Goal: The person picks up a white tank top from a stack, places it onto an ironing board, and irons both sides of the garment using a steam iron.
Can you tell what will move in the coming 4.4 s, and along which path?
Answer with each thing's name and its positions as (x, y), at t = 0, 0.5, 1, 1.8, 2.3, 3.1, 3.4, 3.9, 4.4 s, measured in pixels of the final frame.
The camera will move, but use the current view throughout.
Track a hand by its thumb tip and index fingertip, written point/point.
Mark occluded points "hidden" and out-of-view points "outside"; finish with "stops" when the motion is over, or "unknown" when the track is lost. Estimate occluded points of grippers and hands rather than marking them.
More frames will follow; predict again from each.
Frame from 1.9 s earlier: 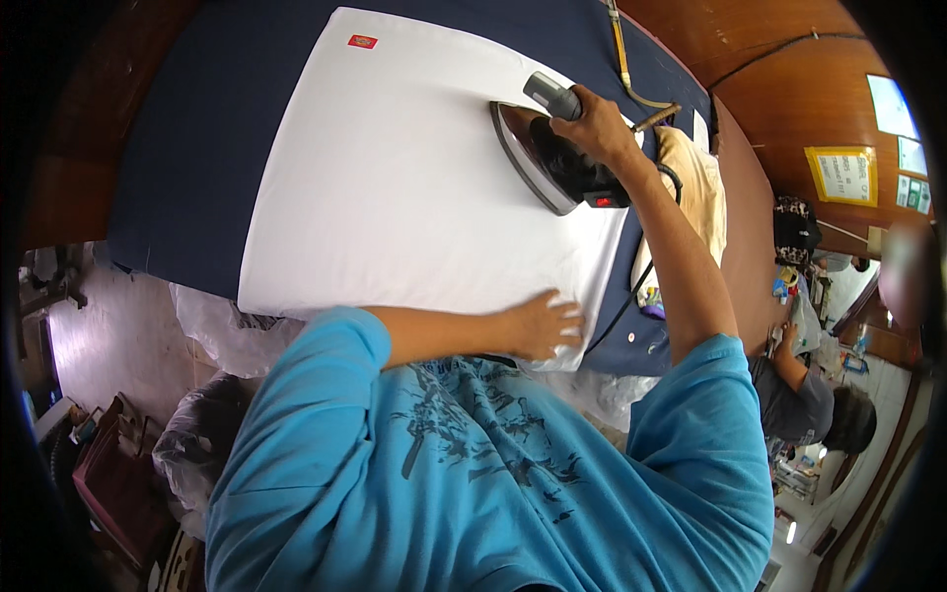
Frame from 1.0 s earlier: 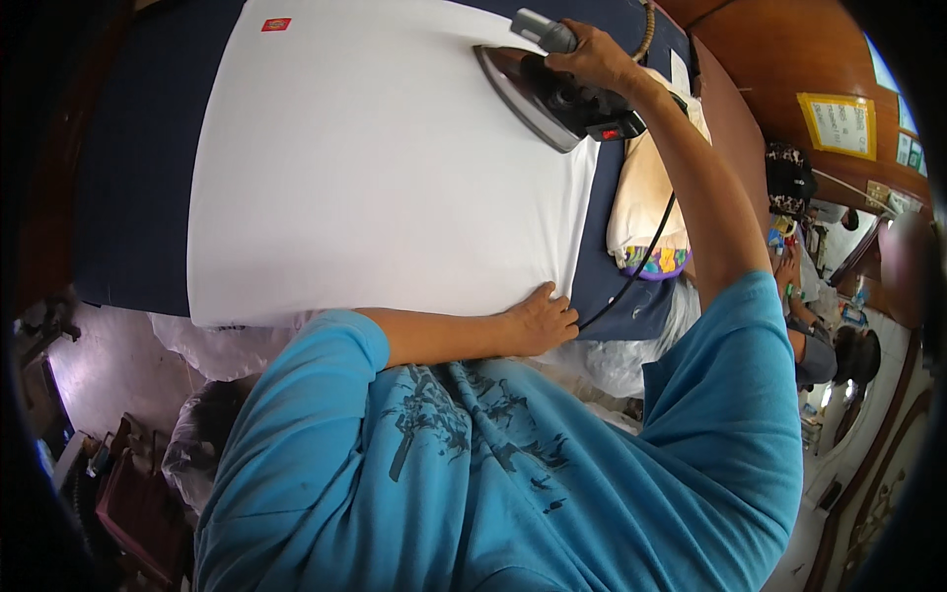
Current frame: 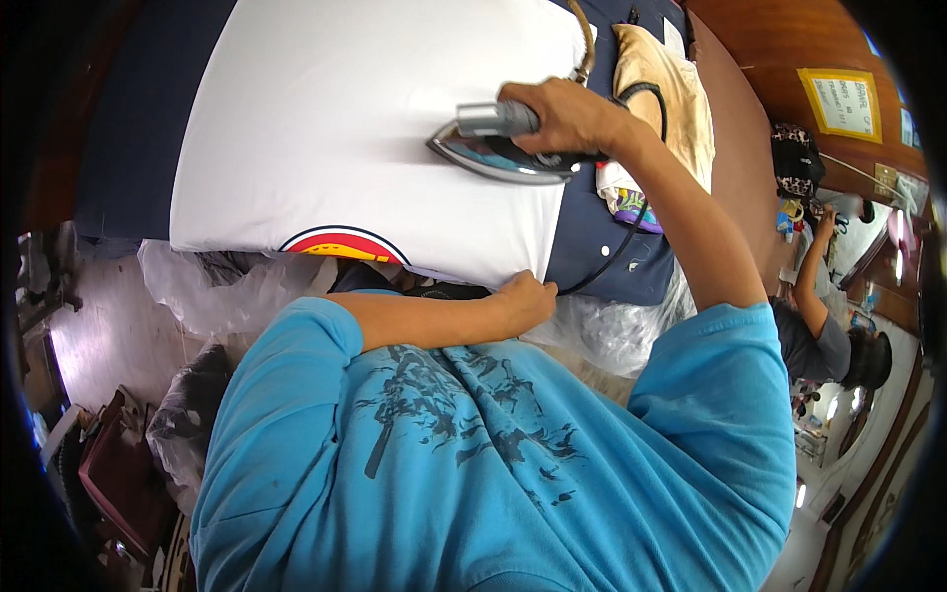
black steam iron with grey handle: (512, 144) (499, 186) (258, 143) (453, 97) (546, 125) (475, 49) outside (579, 18) (514, 11)
left hand: (527, 308)/(527, 303) (536, 306)/(539, 295) (403, 252)/(425, 262) (451, 251)/(476, 233) (534, 297)/(536, 291) outside outside outside outside
right hand: (523, 141)/(508, 109) (508, 183)/(501, 147) (236, 143)/(219, 127) (447, 82)/(431, 51) (544, 108)/(535, 77) (461, 8)/(495, 5) outside outside outside

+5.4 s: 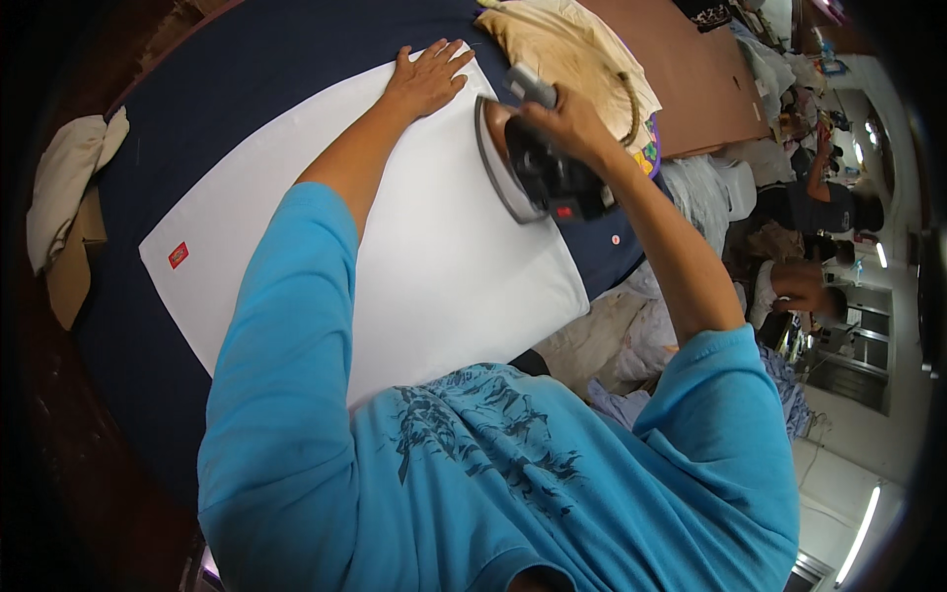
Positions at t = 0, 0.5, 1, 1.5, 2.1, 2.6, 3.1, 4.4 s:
black steam iron with grey handle: (539, 160) (549, 253) (400, 247) (437, 358) (326, 481) (371, 407) (523, 235) (601, 91)
white Dickies tank top: (400, 252) (400, 252) (400, 252) (400, 252) (400, 252) (400, 252) (400, 252) (340, 239)
left hand: (457, 77)/(468, 51) (416, 95)/(415, 58) (216, 231)/(190, 214) (291, 418)/(256, 420) (306, 461)/(298, 437) (304, 462)/(298, 433) (484, 337)/(486, 305) (494, 84)/(483, 72)
right hand: (523, 108)/(543, 104) (545, 236)/(559, 207) (356, 204)/(368, 167) (427, 363)/(404, 326) (308, 480)/(279, 459) (361, 386)/(334, 362) (499, 206)/(492, 169) (594, 57)/(594, 28)

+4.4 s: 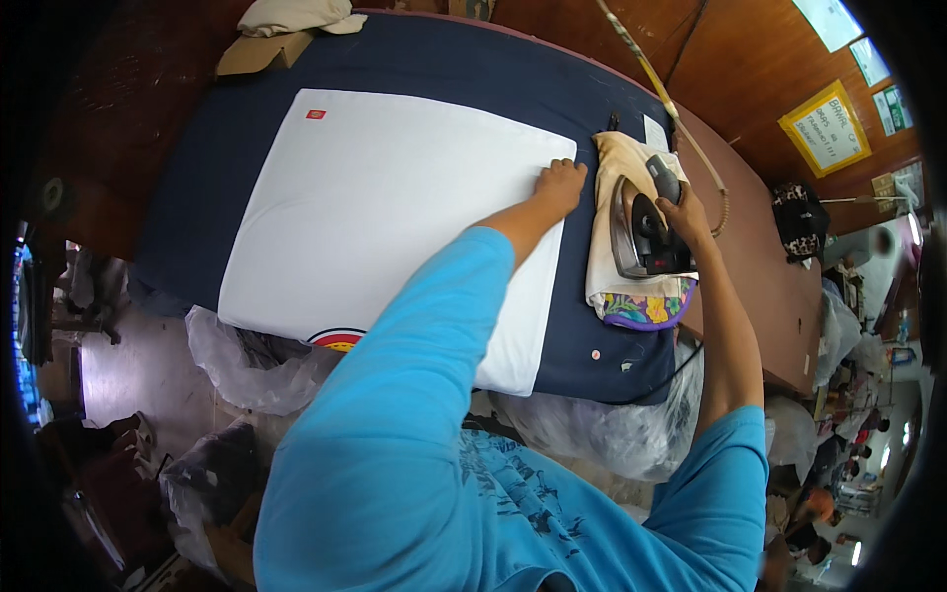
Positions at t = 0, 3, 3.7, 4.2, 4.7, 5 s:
white Dickies tank top: (400, 229) (243, 132) (315, 140) (275, 179) (402, 228) (402, 234)
right hand: (660, 202)/(674, 183) (419, 370)/(441, 334) unknown

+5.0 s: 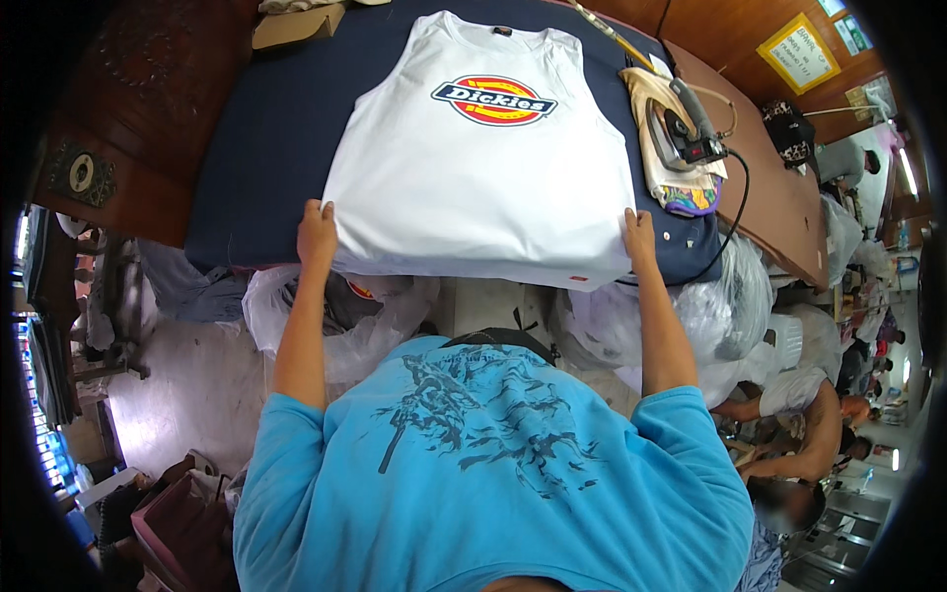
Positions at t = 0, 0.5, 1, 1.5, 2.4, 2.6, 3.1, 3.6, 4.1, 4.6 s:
black steam iron with grey handle: (682, 132) (682, 132) (682, 132) (682, 132) (682, 132) (682, 132) (682, 132) (680, 150) (609, 107) (570, 84)
white Dickies tank top: (485, 163) (477, 185) (477, 185) (475, 185) (481, 182) (483, 182) (483, 188) (484, 179) stops
left hand: (327, 204)/(320, 209) (329, 257)/(316, 237) (406, 63)/(400, 52) (415, 50)/(404, 50) (544, 99)/(560, 92) (546, 90)/(565, 79) (545, 86)/(566, 76) (551, 76)/(567, 76) (556, 65)/(571, 74) (548, 54)/(561, 50)
right hand: (629, 212)/(633, 217) (624, 254)/(636, 243) (572, 89)/(578, 80) (553, 60)/(567, 68) (567, 79)/(572, 74) (570, 72)/(576, 72) (612, 201)/(615, 193) (691, 130)/(708, 126) (622, 93)/(618, 67) (556, 49)/(579, 59)

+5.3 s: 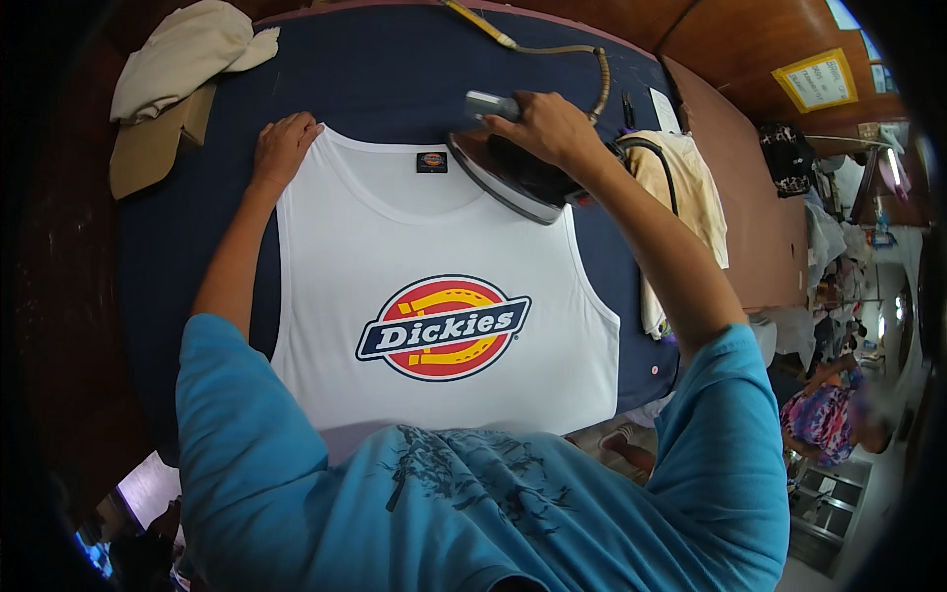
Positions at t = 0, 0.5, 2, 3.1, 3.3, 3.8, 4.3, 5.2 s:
black steam iron with grey handle: (518, 169) (568, 214) (548, 184) (531, 203) (520, 230) (547, 196) (540, 171) (529, 192)
left hand: (319, 126)/(306, 132) (321, 127)/(307, 131) (506, 113)/(503, 110) (328, 124)/(310, 128) (327, 123)/(309, 128) (325, 127)/(304, 132) (433, 224)/(442, 206) (327, 154)/(330, 129)
right hand: (486, 123)/(521, 120) (563, 147)/(585, 142) (535, 141)/(560, 135) (519, 174)/(538, 155) (521, 232)/(534, 197) (536, 145)/(564, 140) (519, 121)/(544, 104) (507, 155)/(528, 133)

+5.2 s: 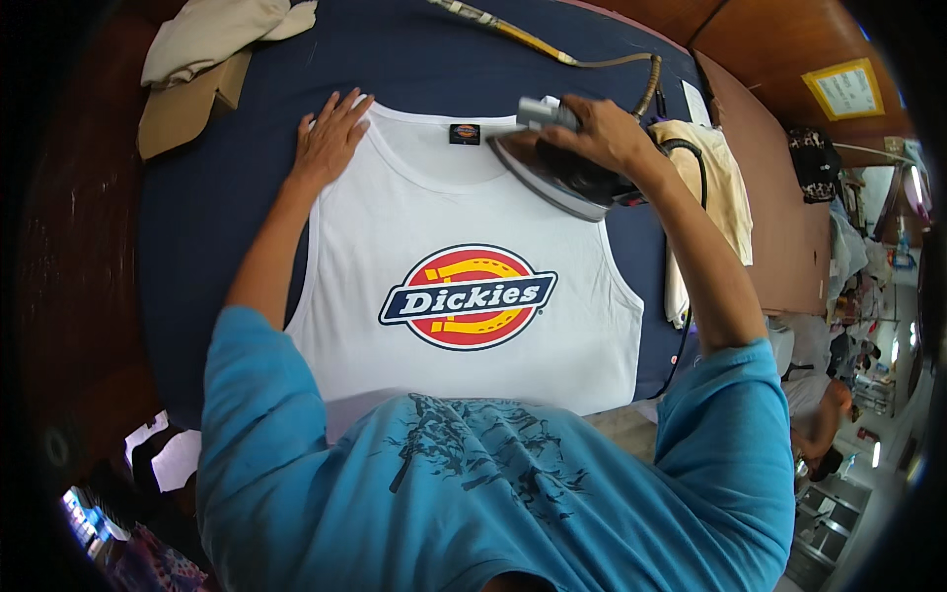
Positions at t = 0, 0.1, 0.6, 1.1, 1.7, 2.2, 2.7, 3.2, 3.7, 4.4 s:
black steam iron with grey handle: (562, 167) (549, 186) (493, 158) (448, 182) (516, 211) (581, 197) (596, 143) (543, 138) (593, 177) (621, 309)
left hand: (364, 122)/(367, 98) (364, 119)/(370, 92) (362, 92)/(344, 104) (366, 94)/(346, 100) (364, 93)/(342, 103) (359, 93)/(336, 104) (358, 92)/(338, 101) (361, 89)/(338, 99) (353, 96)/(331, 106) (578, 150)/(588, 127)
right hand: (543, 131)/(564, 113) (536, 171)/(548, 143) (464, 116)/(492, 99) (415, 172)/(436, 138) (496, 195)/(519, 168) (573, 141)/(600, 138) (596, 84)/(612, 89) (513, 77)/(539, 73) (591, 110)/(616, 115) (630, 275)/(651, 278)

